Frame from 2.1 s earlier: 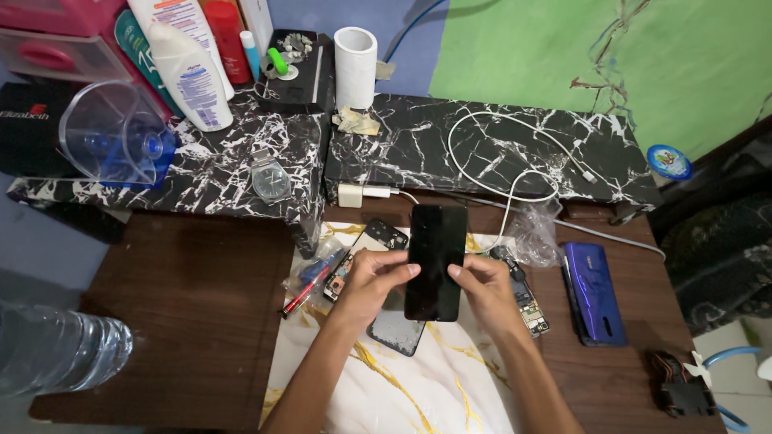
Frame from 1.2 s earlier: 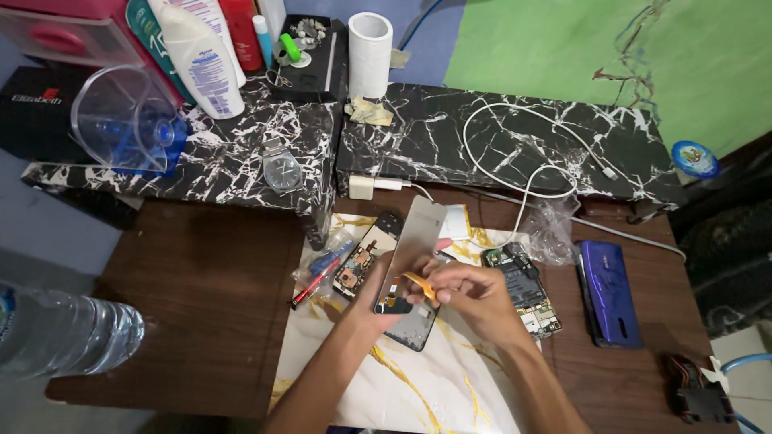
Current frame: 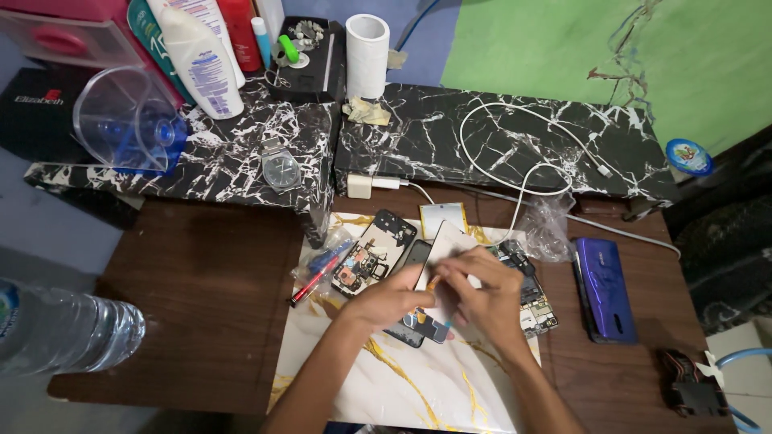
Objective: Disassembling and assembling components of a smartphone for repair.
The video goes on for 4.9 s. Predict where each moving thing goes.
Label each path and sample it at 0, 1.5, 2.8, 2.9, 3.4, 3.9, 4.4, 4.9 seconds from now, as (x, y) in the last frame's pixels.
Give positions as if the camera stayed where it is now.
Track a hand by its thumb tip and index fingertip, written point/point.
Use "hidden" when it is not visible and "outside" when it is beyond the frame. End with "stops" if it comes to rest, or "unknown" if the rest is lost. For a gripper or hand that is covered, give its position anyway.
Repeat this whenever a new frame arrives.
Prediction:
phone display panel with orange flex cable: (442, 275) (438, 272) (491, 249) (488, 251) (471, 232) (440, 202) (441, 192) (438, 169)
left hand: (437, 302)/(451, 280) (436, 287)/(455, 272) (413, 254)/(423, 246) (413, 255)/(422, 246) (425, 266)/(432, 256) (411, 245)/(419, 233) (413, 236)/(418, 226) (407, 225)/(410, 203)
right hand: (441, 276)/(439, 263) (470, 257)/(469, 239) (517, 232)/(511, 241) (514, 234)/(506, 239) (488, 239)/(481, 213) (458, 212)/(453, 190) (456, 236)/(449, 205) (457, 219)/(453, 200)

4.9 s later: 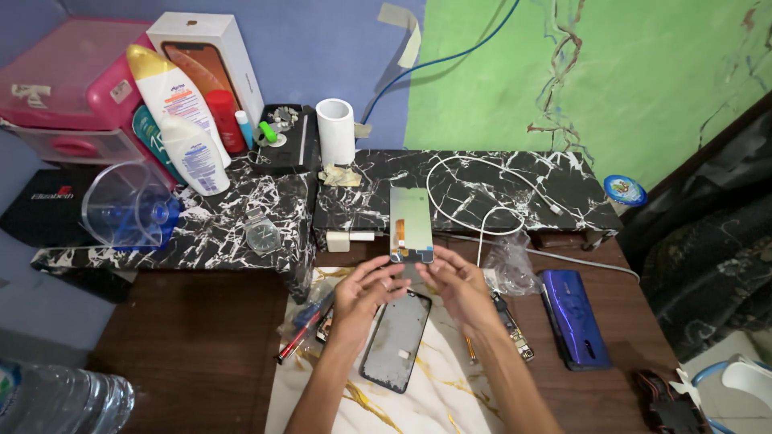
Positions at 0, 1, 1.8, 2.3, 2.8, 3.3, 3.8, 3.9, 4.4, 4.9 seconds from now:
gray phone midframe with orange ribbon: (397, 341) (397, 341) (397, 341) (396, 338) (404, 336) (402, 328) (400, 321) (399, 320) (398, 320) (386, 302)
left hand: (387, 278)/(389, 257) (398, 297)/(404, 278) (388, 311)/(384, 313) (386, 300)/(383, 303) (395, 310)/(392, 301) (391, 310)/(390, 307) (392, 309)/(390, 310) (391, 309)/(389, 309) (390, 308)/(389, 306) (407, 314)/(410, 290)
right hand: (433, 268)/(428, 250) (443, 258)/(438, 244) (429, 292)/(423, 281) (426, 297)/(432, 282) (436, 298)/(433, 286) (424, 321)/(423, 318) (427, 316)/(426, 321) (428, 313)/(424, 320) (426, 323)/(425, 320) (420, 311)/(412, 300)

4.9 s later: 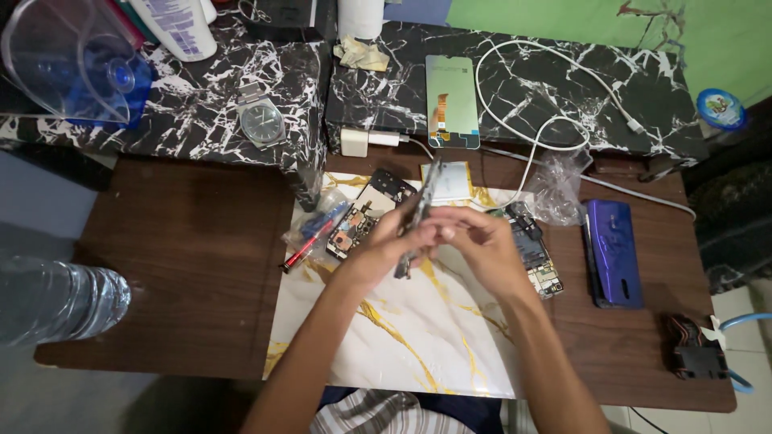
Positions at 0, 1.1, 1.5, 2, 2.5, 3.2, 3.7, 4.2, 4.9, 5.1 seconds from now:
gray phone midframe with orange ribbon: (417, 219) (409, 210) (407, 209) (407, 209) (408, 207) (403, 205) (398, 201) (398, 196) (403, 198) (407, 191)
left hand: (429, 231)/(433, 203) (392, 212)/(436, 195) (391, 210)/(436, 197) (392, 208)/(435, 194) (394, 206)/(428, 197) (388, 201)/(426, 195) (387, 200)/(423, 193) (383, 198)/(427, 191) (389, 203)/(426, 194) (414, 230)/(418, 203)
right hand: (443, 228)/(435, 215) (472, 207)/(474, 217) (483, 201)/(483, 199) (462, 213)/(480, 174) (411, 257)/(412, 238) (409, 264)/(403, 249) (407, 262)/(405, 244) (407, 260)/(399, 244) (410, 258)/(403, 257) (416, 253)/(408, 249)

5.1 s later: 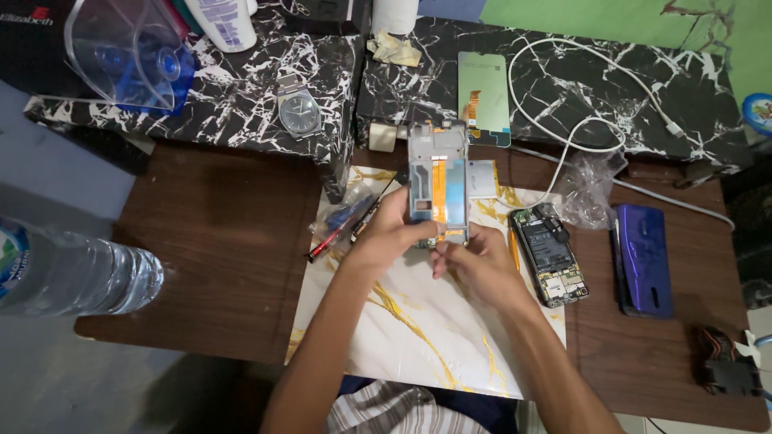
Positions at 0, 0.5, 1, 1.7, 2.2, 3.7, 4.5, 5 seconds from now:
gray phone midframe with orange ribbon: (438, 184) (440, 179) (441, 178) (439, 173) (438, 175) (399, 146) (384, 142) (402, 164)
small black and silver speaker module: hidden hidden hidden hidden hidden (409, 229) (413, 228) (437, 219)
left hand: (442, 224)/(447, 197) (441, 229)/(447, 211) (445, 227)/(446, 215) (433, 213)/(442, 203) (435, 235)/(446, 201) (397, 191)/(399, 168) (394, 190)/(396, 170) (410, 203)/(414, 180)
right hand: (442, 247)/(434, 243) (441, 241)/(435, 236) (441, 239)/(435, 236) (445, 235)/(436, 224) (449, 235)/(439, 225) (406, 240)/(416, 220) (420, 235)/(424, 230) (451, 222)/(446, 212)

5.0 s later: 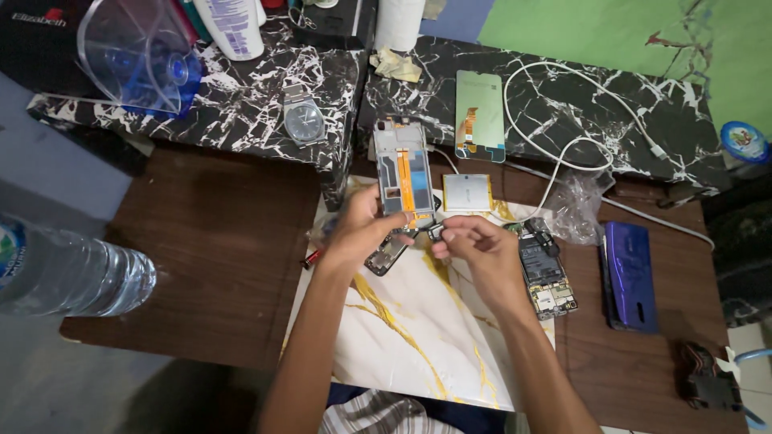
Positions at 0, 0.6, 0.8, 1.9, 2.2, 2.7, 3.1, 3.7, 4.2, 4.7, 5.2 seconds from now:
gray phone midframe with orange ribbon: (404, 176) (415, 179) (417, 181) (418, 182) (417, 182) (419, 182) stops
small black and silver speaker module: (435, 231) (443, 229) (444, 230) (433, 231) (435, 230) (436, 231) (439, 232) (461, 228) (445, 227) (438, 231) (439, 233)
left hand: (411, 214)/(415, 193) (420, 223)/(423, 200) (423, 227)/(427, 201) stops
right hand: (450, 234)/(445, 225) (458, 237)/(455, 231) (461, 238)/(457, 223) (442, 247)/(440, 229) (443, 245)/(442, 225) (441, 244)/(446, 217) (442, 245)/(450, 224) (469, 231)/(470, 221) (460, 236)/(454, 218) (445, 242)/(445, 217) (444, 246)/(447, 221)

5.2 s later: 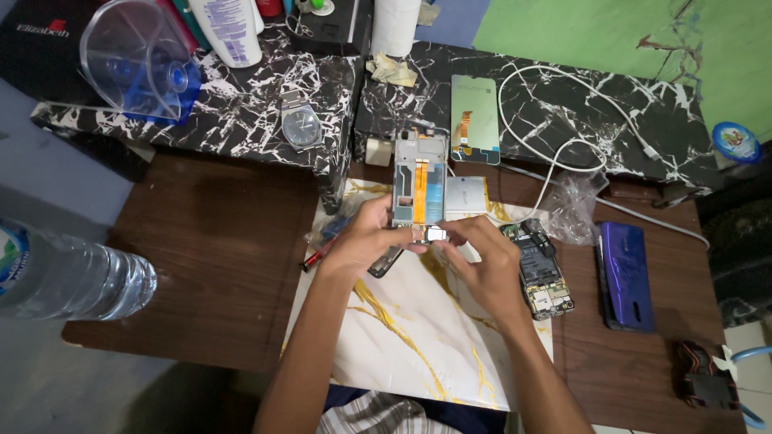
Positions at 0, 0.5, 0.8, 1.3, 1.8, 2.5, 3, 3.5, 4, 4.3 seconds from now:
gray phone midframe with orange ribbon: (420, 187) (423, 190) (423, 189) (425, 191) (422, 186) (429, 188) (432, 189) (433, 191) (444, 191) (441, 191)
small black and silver speaker module: (435, 234) (443, 238) (439, 238) (440, 240) (437, 235) (439, 241) (440, 241) (443, 242) stops
left hand: (420, 232)/(425, 206) (421, 230)/(429, 207) (421, 231)/(430, 209) (425, 234)/(433, 208) (428, 236)/(431, 210) (432, 239)/(435, 215) (435, 241)/(436, 210) (438, 244)/(437, 215) (421, 212)/(413, 199) (442, 241)/(440, 218)
right hand: (441, 247)/(444, 222) (439, 254)/(449, 236) (441, 254)/(447, 233) (443, 254)/(446, 232) (442, 248)/(447, 217) (449, 240)/(450, 235) (449, 238)/(451, 235) (458, 234)/(459, 228) (453, 236)/(452, 235) (452, 237)/(449, 234)

